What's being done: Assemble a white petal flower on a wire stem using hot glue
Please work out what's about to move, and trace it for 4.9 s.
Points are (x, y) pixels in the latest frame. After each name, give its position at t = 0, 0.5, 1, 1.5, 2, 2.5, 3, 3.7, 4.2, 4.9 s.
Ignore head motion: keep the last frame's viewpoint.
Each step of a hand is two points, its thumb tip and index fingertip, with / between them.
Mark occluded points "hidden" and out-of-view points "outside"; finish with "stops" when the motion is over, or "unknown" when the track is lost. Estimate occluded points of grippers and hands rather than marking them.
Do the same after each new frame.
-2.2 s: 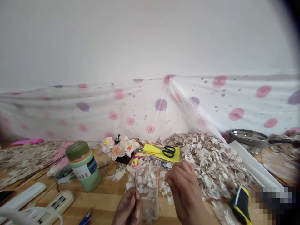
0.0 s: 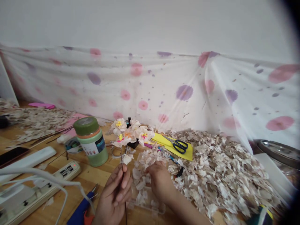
white petal flower on wire stem: (121, 141) (117, 140) (122, 141) (125, 142) (125, 141) (139, 149) (143, 153) (146, 153) (141, 152) (141, 154)
small white petal: hidden hidden hidden hidden hidden (153, 175) (150, 181) (152, 182) (156, 174) hidden
left hand: (124, 172)/(125, 171) (122, 171)/(123, 169) (125, 171)/(126, 172) (128, 172)/(129, 172) (129, 172)/(129, 172) (142, 177)/(143, 180) (152, 184)/(150, 188) (154, 189)/(151, 187) (151, 183)/(147, 185) (150, 181)/(147, 183)
right hand: (152, 176)/(145, 175) (152, 182)/(144, 185) (158, 177)/(154, 184) (148, 182)/(148, 184) (153, 172)/(150, 176) (155, 171)/(155, 177) (153, 178)/(152, 184) (153, 174)/(155, 183) (160, 168)/(160, 176) (164, 173)/(162, 178)

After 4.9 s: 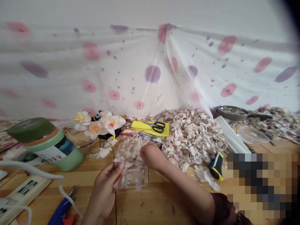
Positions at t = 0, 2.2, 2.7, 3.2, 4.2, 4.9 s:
white petal flower on wire stem: (112, 142) (113, 141) hidden hidden (123, 143) (129, 144)
small white petal: hidden hidden hidden hidden (129, 171) (132, 150)
right hand: (143, 154)/(143, 158) (151, 173)/(145, 179) (144, 151)/(142, 150) (138, 147)/(135, 142) (126, 182)/(130, 170) (133, 151)/(135, 153)

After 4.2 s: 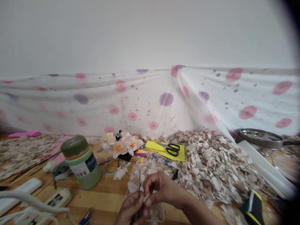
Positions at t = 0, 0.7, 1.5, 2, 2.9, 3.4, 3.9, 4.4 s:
white petal flower on wire stem: (141, 165) (145, 167) (149, 169) (149, 169) (149, 169) (149, 169) (149, 169) (141, 165)
small white petal: (146, 198) (148, 174) (150, 172) (149, 173) (150, 173) (150, 173) (149, 173) hidden
left hand: (143, 198)/(145, 203) (145, 194)/(146, 203) (150, 196)/(151, 206) (150, 196)/(151, 207) (149, 196)/(150, 208) (149, 196)/(151, 208) (147, 195)/(149, 204) (142, 190)/(145, 195)
right hand: (144, 211)/(147, 197) (150, 175)/(152, 178) (153, 172)/(153, 174) (150, 174)/(152, 176) (152, 174)/(153, 177) (151, 176)/(153, 176) (151, 176)/(153, 174) (153, 172)/(151, 176)

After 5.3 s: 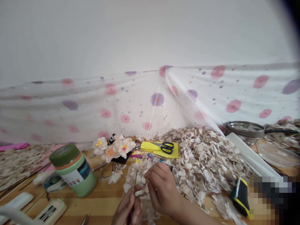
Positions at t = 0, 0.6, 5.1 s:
white petal flower on wire stem: (137, 167) (129, 168) hidden
left hand: (134, 195)/(139, 192) (131, 197)/(133, 201) unknown
right hand: (150, 182)/(144, 183) (174, 151)/(173, 158) (153, 177)/(152, 180)

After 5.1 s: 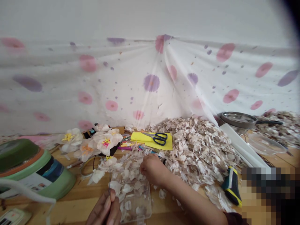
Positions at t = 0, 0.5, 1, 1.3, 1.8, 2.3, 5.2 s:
white petal flower on wire stem: hidden (116, 162) (112, 166) (111, 166) (120, 167) (126, 169) (116, 191)
small white petal: hidden (129, 181) (122, 195) (123, 193) (124, 183) (129, 174) hidden
right hand: (144, 171)/(143, 174) (134, 177)/(131, 179) (128, 191)/(123, 194) (125, 177)/(128, 187) (128, 182)/(129, 185) (131, 173)/(132, 179) (121, 211)/(123, 206)

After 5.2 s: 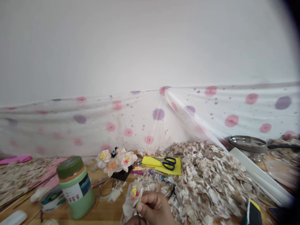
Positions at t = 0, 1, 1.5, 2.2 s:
white petal flower on wire stem: (134, 194) (134, 192) (135, 204) (133, 197)
right hand: (138, 206)/(138, 210) (137, 202)/(135, 213) (140, 222)/outside (136, 208)/(131, 224)

